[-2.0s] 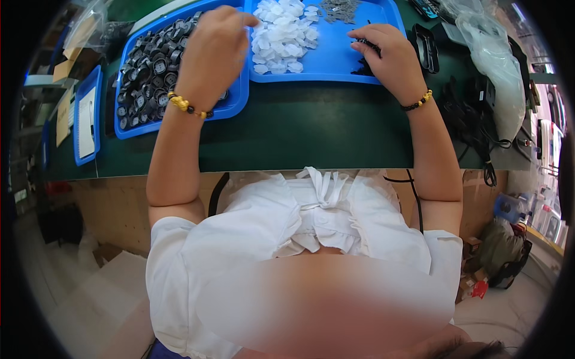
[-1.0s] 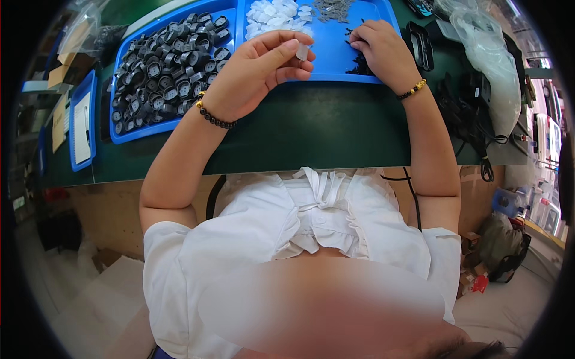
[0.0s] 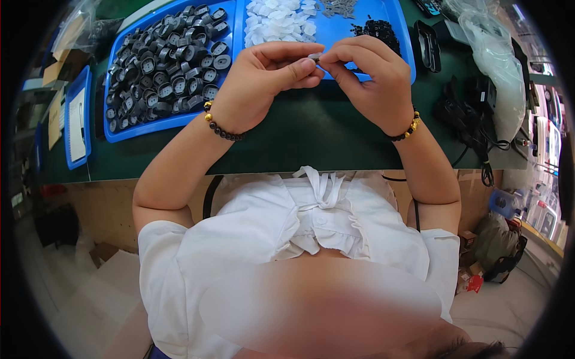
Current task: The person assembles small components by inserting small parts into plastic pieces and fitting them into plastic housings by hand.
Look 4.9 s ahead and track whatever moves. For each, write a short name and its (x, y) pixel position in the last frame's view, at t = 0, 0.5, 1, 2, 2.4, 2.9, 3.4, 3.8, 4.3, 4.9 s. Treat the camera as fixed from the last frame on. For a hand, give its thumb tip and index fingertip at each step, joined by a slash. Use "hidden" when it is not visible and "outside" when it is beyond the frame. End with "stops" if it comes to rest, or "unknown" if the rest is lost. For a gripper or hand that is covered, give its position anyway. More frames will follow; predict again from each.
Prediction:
translucent white plastic insert: (314, 57) (319, 60) (310, 55) (294, 49) (299, 51) (301, 52) (300, 50) (306, 52) (317, 55) (319, 58)
small black pin: (317, 60) hidden hidden hidden hidden hidden hidden (305, 55) (317, 56) (319, 58)
small grey metal plate: hidden hidden hidden hidden hidden hidden (356, 4) (345, 23) (328, 55) (329, 59)
left hand: (307, 64)/(319, 50) (311, 70)/(316, 45) (305, 63)/(310, 47) (298, 55)/(308, 44) (302, 56)/(311, 47) (304, 59)/(314, 49) (302, 56)/(311, 44) (298, 53)/(308, 39) (302, 58)/(315, 44) (303, 58)/(314, 46)
right hand: (330, 63)/(331, 58) (330, 64)/(331, 57) (329, 63)/(327, 55) outside (358, 7)/(357, 3) (366, 12)/(367, 9) (363, 4)/(362, 0) (321, 50)/(314, 45) (337, 56)/(340, 31) (338, 61)/(345, 34)

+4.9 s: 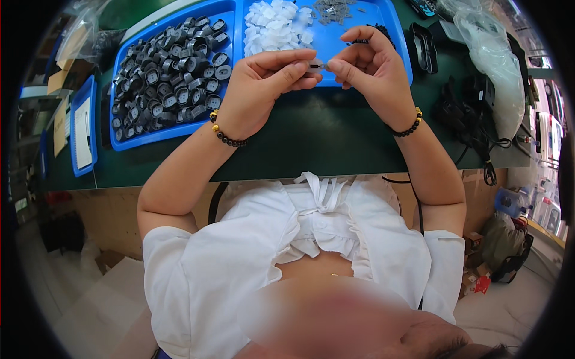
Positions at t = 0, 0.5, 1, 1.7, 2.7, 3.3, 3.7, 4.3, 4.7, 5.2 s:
translucent white plastic insert: (315, 66) (317, 68) (316, 72) (311, 61) (310, 67) (310, 70) (300, 63) (311, 63) (316, 74) (320, 81)
small grey metal plate: (325, 66) (323, 67) (318, 73) (314, 62) hidden hidden hidden hidden hidden hidden
dark grey plastic housing: hidden hidden hidden hidden outside (336, 53) (332, 55) (328, 58) (321, 74) (321, 81)
left hand: (299, 67)/(310, 54) (303, 72)/(314, 58) (304, 75)/(315, 61) (296, 65)/(308, 51) (308, 67)/(309, 60) (305, 68)/(304, 61) (294, 65)/(295, 56) (300, 67)/(300, 57) (309, 80)/(307, 70) (310, 82)/(313, 70)
right hand: (334, 68)/(340, 41) (331, 71)/(345, 47) (326, 71)/(345, 55) (335, 53)/(337, 39) outside (330, 64)/(322, 41) (329, 67)/(319, 51) (332, 77)/(326, 46) (326, 86)/(315, 59) (325, 93)/(315, 69)

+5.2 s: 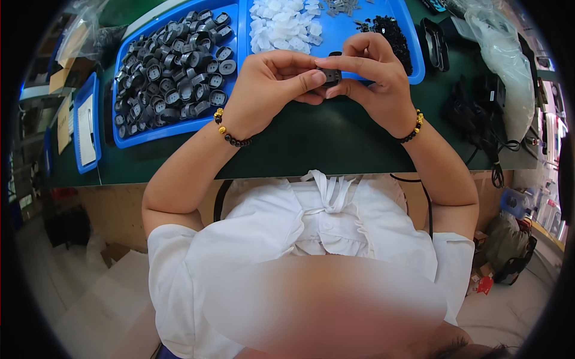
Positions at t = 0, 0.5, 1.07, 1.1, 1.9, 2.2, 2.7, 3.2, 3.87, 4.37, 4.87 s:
translucent white plastic insert: (329, 77) (333, 77) (336, 77) (337, 78) (338, 65) hidden hidden hidden hidden hidden hidden
dark grey plastic housing: (330, 76) (334, 78) (336, 77) (337, 78) (338, 65) (334, 72) (330, 71) (327, 64) (325, 79) hidden hidden
left hand: (318, 78)/(322, 65) (320, 78)/(327, 73) (314, 69)/(328, 65) (315, 70)/(329, 65) (319, 77)/(329, 57) (319, 82)/(327, 57) (320, 85)/(324, 66) (314, 76)/(315, 59) (314, 79)/(309, 59) (199, 10)/(192, 5) (307, 69)/(309, 47)
right hand: (333, 89)/(323, 64) (337, 96)/(327, 66) (339, 95)/(332, 65) (340, 96)/(332, 65) (334, 87)/(333, 55) (341, 82)/(335, 56) (337, 77)/(329, 62) (333, 82)/(326, 55) (328, 90)/(327, 66) (356, 43)/(349, 26) (338, 63)/(330, 51)

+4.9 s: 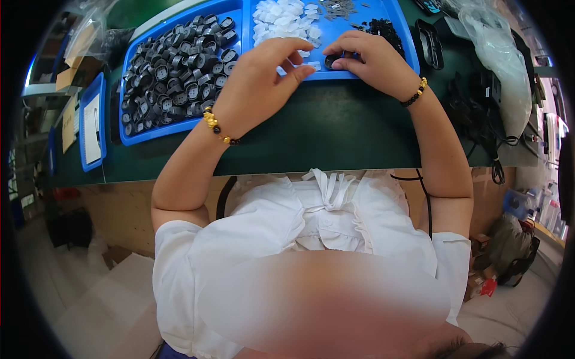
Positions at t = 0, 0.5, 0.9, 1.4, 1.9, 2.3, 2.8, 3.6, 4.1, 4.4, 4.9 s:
translucent white plastic insert: (300, 66) (302, 64) (301, 64) (305, 47) (309, 53) (311, 57) (315, 57) (320, 67) (317, 63) (314, 55) (310, 56)
left hand: (306, 69)/(308, 49) (305, 67)/(305, 60) (299, 66)/(301, 58) (302, 49)/(312, 38) (303, 58)/(311, 42) (308, 64)/(315, 47) (310, 66)/(313, 46) (315, 73)/(320, 50) (312, 69)/(317, 55) (309, 64)/(306, 48) (308, 65)/(300, 56)
right hand: (336, 65)/(328, 53) (339, 57)/(332, 46) (314, 37)/(310, 23) (322, 57)/(313, 48) (364, 39)/(364, 35) (361, 33)/(362, 31) (330, 61)/(328, 57) (334, 66)/(331, 62) (328, 62)/(325, 54) (326, 66)/(325, 56) (320, 66)/(320, 59)

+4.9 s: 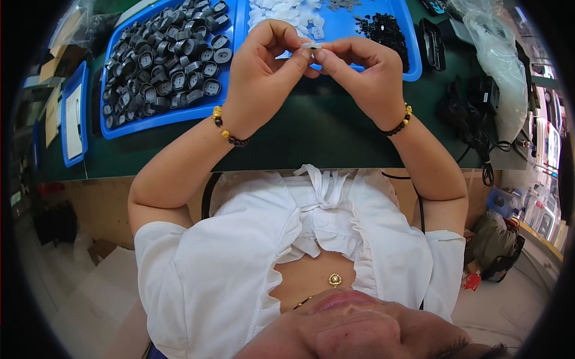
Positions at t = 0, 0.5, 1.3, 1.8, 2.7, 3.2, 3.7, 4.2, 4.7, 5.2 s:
dark grey plastic housing: (341, 56) (341, 56) (341, 56) (341, 56) hidden hidden hidden (330, 54) (318, 56) (324, 42)
translucent white plastic insert: (311, 47) (309, 45) (301, 45) (312, 35) (322, 55) (321, 58) (320, 59) (304, 40) (293, 31) (301, 34)
small black pin: (312, 54) (313, 52) (313, 42) (313, 36) (322, 55) (322, 57) (321, 58) hidden hidden hidden
small grey metal plate: hidden hidden hidden (352, 12) (330, 52) (326, 57) (323, 58) hidden hidden hidden
left hand: (310, 56)/(301, 46) (304, 53)/(297, 42) (303, 50)/(312, 37) (298, 36)/(312, 22) (305, 52)/(321, 40) (307, 55)/(322, 43) (308, 57)/(322, 44) (294, 39)/(299, 31) (283, 32)/(290, 23) (292, 37)/(298, 27)
right hand: (322, 58)/(322, 51) (322, 59)/(321, 50) (355, 11)/(361, 10) (359, 11)/(357, 12) (334, 54)/(341, 54) (331, 57)/(345, 61) (332, 57)/(345, 60) (343, 55)/(340, 46) (314, 77)/(313, 48) (324, 60)/(317, 41)

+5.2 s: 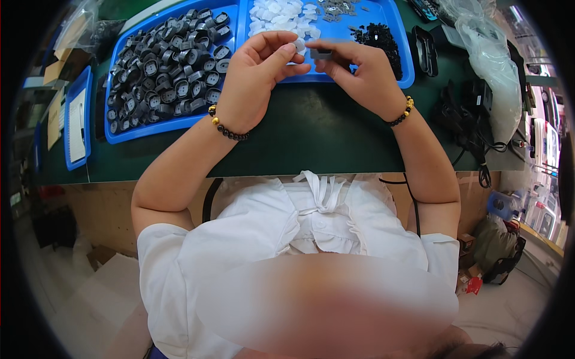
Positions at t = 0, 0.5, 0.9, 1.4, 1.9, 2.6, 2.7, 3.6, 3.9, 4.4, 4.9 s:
dark grey plastic housing: (321, 53) (329, 63) (327, 54) (327, 62) (326, 70) (326, 81) (323, 88) (318, 66) (328, 70) (317, 77) hidden
translucent white plastic insert: (299, 46) (319, 63) (313, 53) (321, 63) (323, 70) (326, 81) hidden hidden hidden hidden hidden
left hand: (290, 48)/(296, 38) (310, 64)/(316, 54) (301, 57)/(310, 47) (309, 64)/(312, 56) (313, 65)/(314, 53) (322, 84)/(327, 78) (319, 88)/(324, 85) (300, 72)/(331, 66) (304, 65)/(306, 27) (310, 77)/(316, 54) (197, 9)/(187, 9)
right hand: (321, 70)/(314, 52) (327, 68)/(316, 38) (326, 72)/(320, 41) (324, 74)/(324, 47) (321, 82)/(321, 58) (326, 100)/(322, 69) (323, 109)/(317, 81) (321, 86)/(318, 51) (320, 87)/(321, 59) (318, 86)/(321, 64) (350, 41)/(348, 31)

